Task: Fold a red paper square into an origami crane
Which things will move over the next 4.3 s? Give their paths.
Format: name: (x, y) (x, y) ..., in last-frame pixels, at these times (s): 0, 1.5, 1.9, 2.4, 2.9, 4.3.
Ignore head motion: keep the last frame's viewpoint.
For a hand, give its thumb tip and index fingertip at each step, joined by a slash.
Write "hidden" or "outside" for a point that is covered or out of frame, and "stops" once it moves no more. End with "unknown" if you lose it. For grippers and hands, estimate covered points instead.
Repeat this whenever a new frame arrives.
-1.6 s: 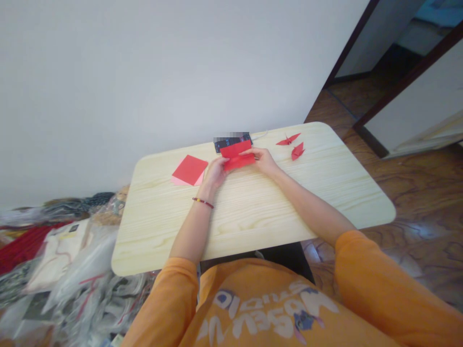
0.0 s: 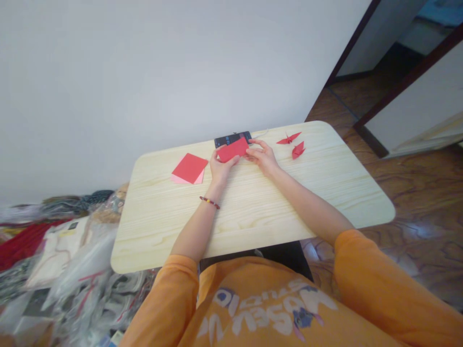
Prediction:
red origami paper sheet: (233, 150) (237, 152) (232, 152) (237, 152) (241, 152) (244, 159)
left hand: (240, 156)/(226, 146) (240, 159)/(236, 150) (235, 158)/(231, 149) (233, 154)/(229, 148) (242, 161)/(238, 151) (240, 154)/(236, 153)
right hand: (245, 151)/(249, 142) (246, 153)/(246, 138) (242, 160)/(237, 154) (244, 159)/(241, 157) (246, 151)/(253, 150) (244, 156)/(248, 146)

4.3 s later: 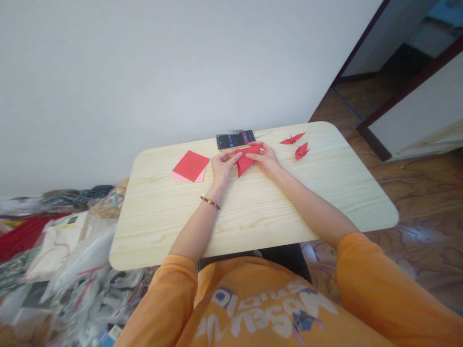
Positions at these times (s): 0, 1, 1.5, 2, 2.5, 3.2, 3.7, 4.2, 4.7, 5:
red origami paper sheet: (246, 158) (249, 157) (249, 157) (249, 157) (248, 157) (249, 159) (249, 158) (243, 152) (241, 150) (246, 152)
left hand: (242, 153)/(238, 151) (242, 153)/(238, 151) (243, 153)/(239, 152) (243, 153)/(239, 151) (242, 153)/(240, 152) (242, 154)/(239, 149) (242, 154)/(239, 152) (234, 149)/(231, 148) (232, 149)/(230, 149) (238, 151)/(235, 150)

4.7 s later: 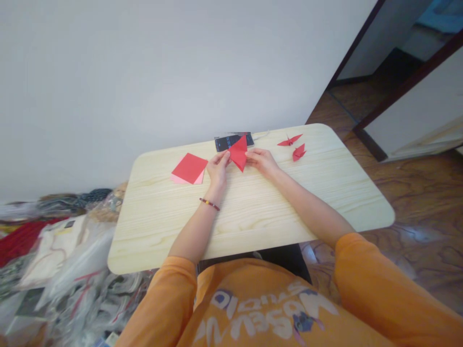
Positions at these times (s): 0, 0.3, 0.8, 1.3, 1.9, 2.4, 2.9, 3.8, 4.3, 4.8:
red origami paper sheet: (239, 152) (244, 154) (247, 158) (246, 159) (246, 160) (246, 159) (245, 158) (241, 150) (238, 147) (235, 145)
left hand: (231, 151)/(228, 151) (236, 153)/(233, 152) (239, 155)/(236, 154) (239, 155)/(236, 155) (238, 156)/(235, 155) (239, 156)/(235, 156) (238, 154)/(234, 154) (232, 151)/(229, 151) (229, 150)/(226, 150) (226, 149)/(222, 150)
right hand: (244, 153)/(246, 154) (245, 153)/(247, 152) (245, 152)/(246, 149) (253, 143)/(256, 145) (261, 138)/(261, 142) (256, 142)/(257, 145) (250, 142)/(251, 154) (238, 152)/(242, 163) (237, 153)/(242, 165) (236, 153)/(245, 167)

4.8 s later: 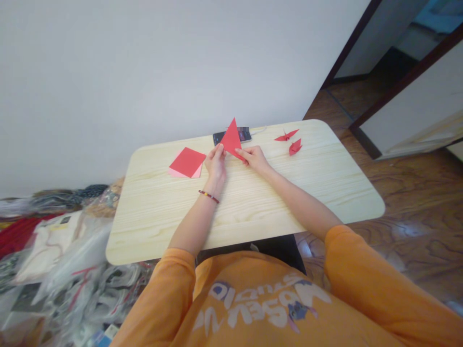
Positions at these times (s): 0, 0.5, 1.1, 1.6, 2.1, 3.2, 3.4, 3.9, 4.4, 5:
red origami paper sheet: (232, 140) (226, 138) (232, 142) (237, 152) (233, 155) (231, 154) (224, 152) (230, 153) (240, 157) (242, 155)
left hand: (224, 144)/(220, 145) (217, 144)/(215, 145) (222, 144)/(218, 145) (235, 151)/(231, 147) (233, 148)/(227, 147) (228, 146)/(222, 145) (221, 144)/(217, 146) (228, 145)/(224, 145) (234, 155)/(233, 153) (233, 157)/(233, 157)
right hand: (233, 148)/(242, 162) (234, 149)/(242, 160) (241, 141)/(242, 147) (239, 148)/(241, 149) (238, 152)/(240, 153) (240, 151)/(242, 153) (240, 150)/(243, 152) (240, 150)/(239, 147) (242, 148)/(243, 147) (241, 149)/(244, 148)

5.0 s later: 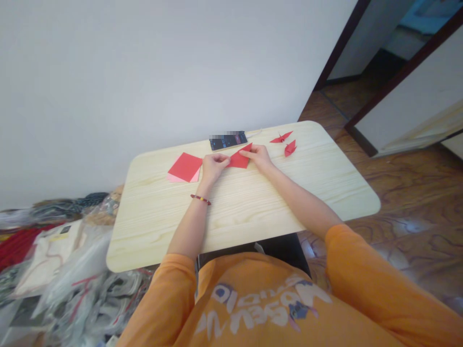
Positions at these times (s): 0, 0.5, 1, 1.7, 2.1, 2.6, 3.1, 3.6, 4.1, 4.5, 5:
red origami paper sheet: (239, 158) (246, 152) (244, 156) (241, 155) (231, 154) (230, 152) (233, 156) (238, 152) (237, 157) stops
left hand: (231, 160)/(230, 160) (219, 159)/(218, 158) (240, 167)/(236, 154) (235, 165)/(238, 152) (228, 155)/(229, 156) (225, 150)/(227, 150) (230, 155)/(229, 152) (234, 159)/(230, 152) (235, 152)/(232, 149) (232, 152)/(225, 149) (234, 152)/(225, 150)
right hand: (238, 152)/(241, 151) (247, 144)/(249, 143) (244, 149)/(246, 147) (241, 147)/(239, 148) (237, 154)/(241, 134) (244, 164)/(230, 154) (236, 163)/(234, 159) (241, 150)/(243, 148) (238, 156)/(244, 151) (236, 159)/(239, 147) (235, 162)/(235, 151)

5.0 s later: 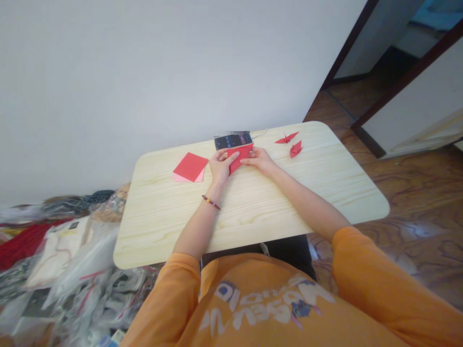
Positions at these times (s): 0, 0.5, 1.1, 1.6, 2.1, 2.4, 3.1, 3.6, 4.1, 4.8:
left hand: (239, 152)/(230, 150) (237, 151)/(232, 150) (237, 150)/(233, 150) (236, 150)/(232, 150) (240, 153)/(236, 152) (240, 152)/(236, 152) (239, 153)/(236, 152) (229, 149)/(227, 150) (229, 150)/(227, 151) (234, 151)/(231, 153)
right hand: (239, 163)/(239, 152) (241, 161)/(241, 151) (241, 161)/(241, 152) (242, 161)/(241, 155) (242, 155)/(242, 151) (243, 156)/(242, 151) (242, 155)/(243, 152) (240, 156)/(244, 159) (241, 153)/(241, 156) (244, 148)/(248, 151)

